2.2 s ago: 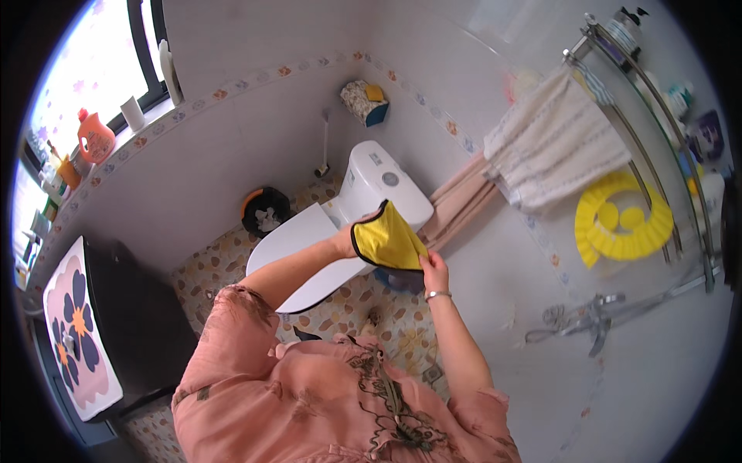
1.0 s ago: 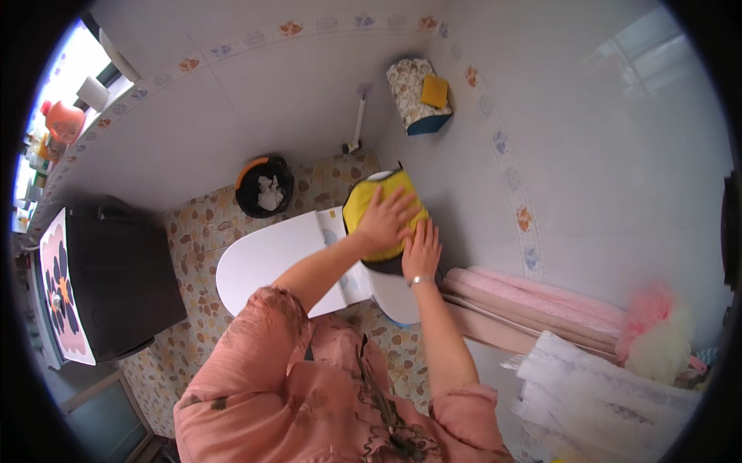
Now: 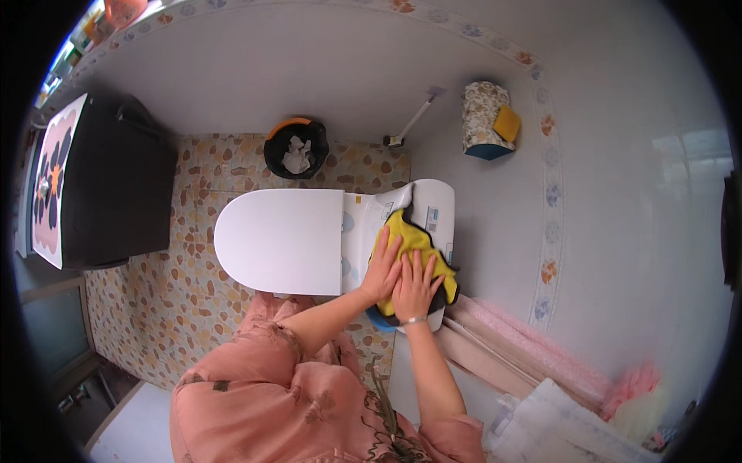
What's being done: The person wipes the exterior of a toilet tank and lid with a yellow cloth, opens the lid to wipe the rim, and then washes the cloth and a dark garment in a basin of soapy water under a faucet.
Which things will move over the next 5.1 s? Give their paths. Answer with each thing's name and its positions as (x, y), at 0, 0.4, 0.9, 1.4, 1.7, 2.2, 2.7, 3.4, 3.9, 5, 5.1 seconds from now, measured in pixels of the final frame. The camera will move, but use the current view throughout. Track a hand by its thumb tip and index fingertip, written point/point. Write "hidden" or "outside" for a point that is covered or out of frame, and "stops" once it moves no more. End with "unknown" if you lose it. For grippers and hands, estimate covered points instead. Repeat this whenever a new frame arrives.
yellow and gray cloth: (414, 257) (421, 208) (382, 299) (391, 302) (377, 281) (373, 208) (371, 242) (365, 271) (379, 267) (356, 285) (354, 286)
left hand: (401, 260)/(401, 234) (388, 201)/(390, 195) (394, 305)/(395, 308) (401, 321)/(399, 318) (391, 290)/(386, 283) (376, 235)/(365, 220) (375, 271)/(364, 253) (367, 295)/(362, 286) (377, 277)/(374, 266) (360, 295)/(348, 284) (354, 295)/(347, 284)
right hand: (399, 274)/(406, 252) (387, 209)/(391, 201) (374, 310)/(374, 297) (386, 325)/(386, 320) (370, 297)/(372, 291) (364, 216)/(371, 205) (363, 264)/(367, 256) (364, 293)/(366, 288) (372, 274)/(375, 270) (361, 290)/(368, 283) (367, 288)/(361, 284)

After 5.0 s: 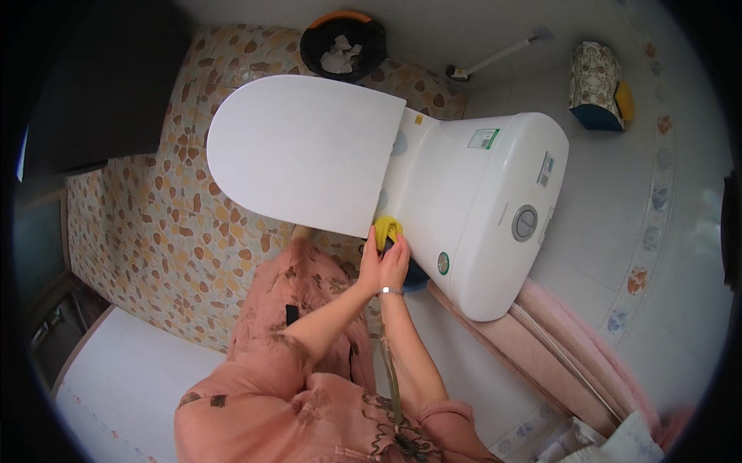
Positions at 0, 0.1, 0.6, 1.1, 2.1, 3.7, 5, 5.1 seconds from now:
yellow and gray cloth: (387, 230) (386, 232) (413, 156) (408, 145) (386, 282) (373, 99) (358, 167) (369, 134)
left hand: (390, 245)/(376, 227) (384, 244)/(376, 227) (411, 160)/(410, 154) (402, 170)/(418, 136) (385, 281)/(392, 267) (368, 123)/(368, 97) (367, 180)/(363, 167) (379, 149)/(376, 134)
right hand: (395, 240)/(402, 231) (403, 239)/(392, 230) (423, 171)/(415, 159) (407, 196)/(407, 186) (411, 290)/(407, 277) (354, 119)/(375, 102) (356, 180)/(366, 164) (365, 147)/(381, 136)

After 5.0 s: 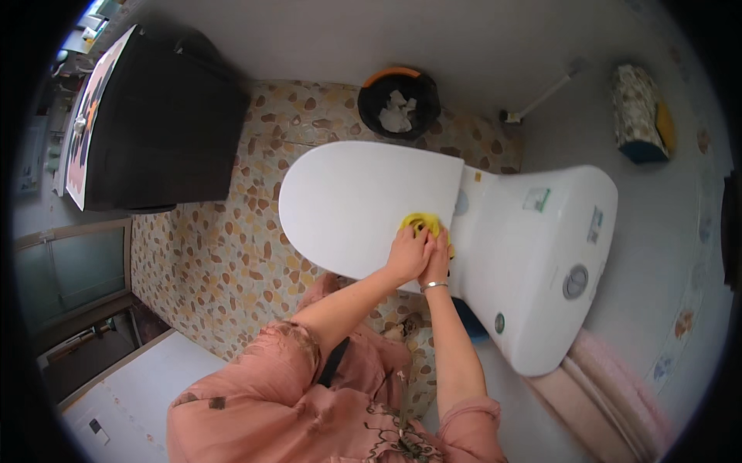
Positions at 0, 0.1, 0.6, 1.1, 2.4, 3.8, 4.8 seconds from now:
yellow and gray cloth: (422, 227) (431, 194) (335, 143) (303, 240) (570, 329) (574, 227) (548, 164)
left hand: (431, 240)/(427, 227) (441, 210)/(438, 194) (331, 145)/(328, 150) (291, 244)/(304, 241) (555, 324)/(582, 320) (568, 304)/(592, 293) (593, 255)/(599, 236)
right hand: (421, 239)/(429, 223) (428, 207)/(442, 195) (331, 160)/(336, 152) (296, 261)/(295, 252) (548, 341)/(565, 344) (572, 239)/(562, 224) (564, 167)/(550, 166)

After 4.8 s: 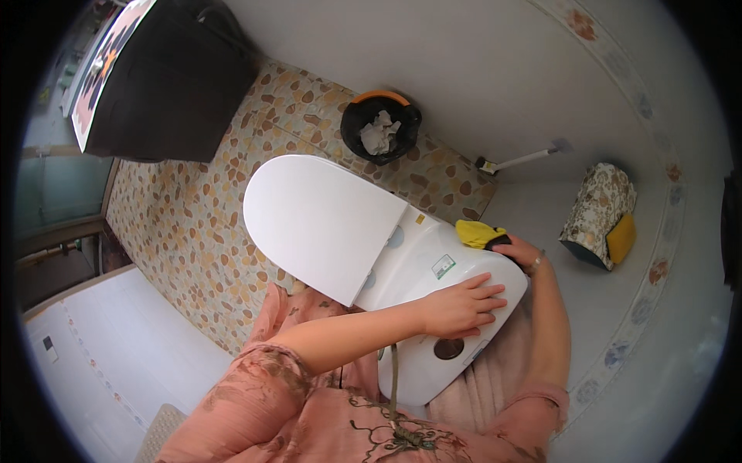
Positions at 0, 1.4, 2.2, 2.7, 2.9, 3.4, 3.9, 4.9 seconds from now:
yellow and gray cloth: (481, 235) (384, 165) (289, 176) (235, 236) (227, 256) (289, 330) (297, 388) (312, 402)
white toilet lid: (322, 226) (322, 226) (322, 226) (322, 226) (319, 225) (326, 219) (310, 246) (419, 308)
toilet seat with brown cover: hidden hidden hidden hidden hidden hidden (260, 206) (393, 299)
left hand: (476, 330)/(490, 317) (254, 228)/(254, 221) (248, 186)/(253, 183) (258, 195)/(264, 197) (270, 202)/(277, 202) (261, 200)/(272, 211) (231, 258)/(249, 250) (370, 424)/(384, 400)
right hand: (493, 243)/(485, 236) (376, 159)/(388, 155) (279, 182)/(297, 178) (236, 229)/(241, 229) (228, 258)/(235, 256) (280, 337)/(295, 333) (288, 391)/(303, 390) (303, 403)/(320, 404)

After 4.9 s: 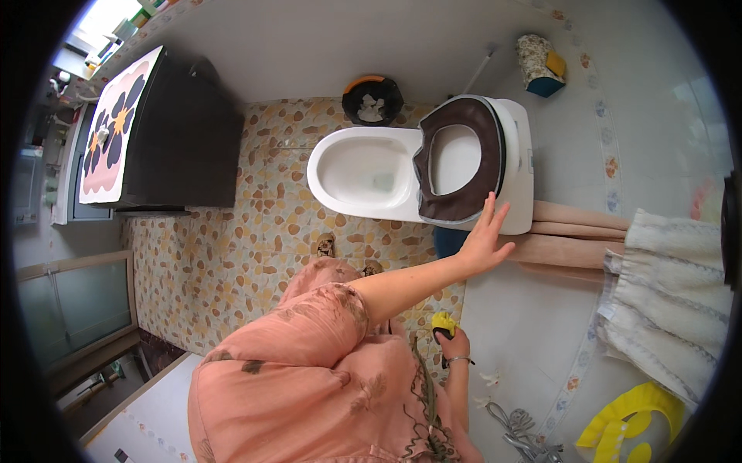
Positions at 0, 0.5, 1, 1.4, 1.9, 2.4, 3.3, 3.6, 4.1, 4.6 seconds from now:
yellow and gray cloth: (443, 326) (436, 316) (344, 286) (324, 285) (339, 284) (431, 216) (394, 202) (342, 188) (359, 201) (318, 245)
left hand: (510, 241)/(505, 199) (414, 290)/(425, 267) (324, 294)/(330, 269) (329, 294)/(331, 276) (333, 289)/(346, 281) (412, 219)/(424, 219) (388, 205)/(394, 204) (337, 196)/(343, 193) (345, 205)/(352, 201) (316, 243)/(321, 238)
right hand: (437, 331)/(450, 326) (432, 314)/(442, 304) (348, 282)/(348, 276) (344, 294)/(327, 276) (343, 289)/(334, 282) (355, 270)/(351, 262) (353, 265)/(352, 260) (346, 262)/(345, 258) (336, 276)/(336, 273) (327, 268)/(338, 259)

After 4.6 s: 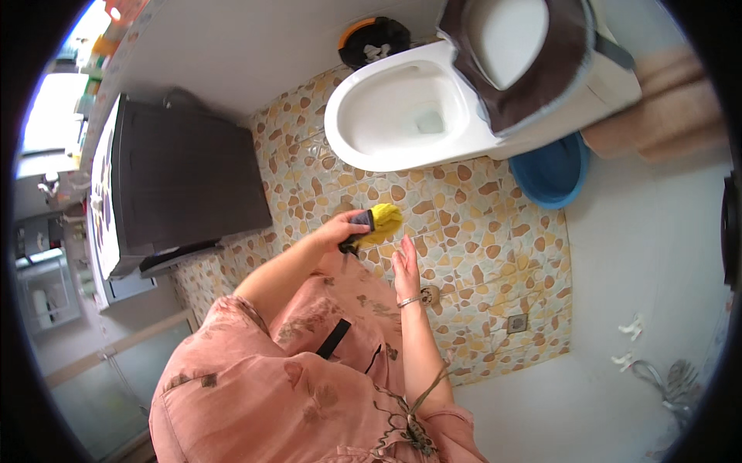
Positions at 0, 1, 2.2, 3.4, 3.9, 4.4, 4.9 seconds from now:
yellow and gray cloth: (373, 225) (319, 197) (409, 171) (388, 128) (373, 113) (485, 58) (461, 103)
left hand: (368, 223)/(374, 214) (309, 202)/(336, 196) (311, 196)/(325, 192) (318, 143)/(325, 145) (353, 110)/(361, 119) (362, 105)/(365, 108) (363, 109)/(368, 114)
right hand: (395, 251)/(406, 235) (316, 201)/(313, 190) (406, 187)/(408, 181) (379, 143)/(390, 144) (365, 116)/(377, 118) (470, 67)/(485, 58) (448, 106)/(458, 108)

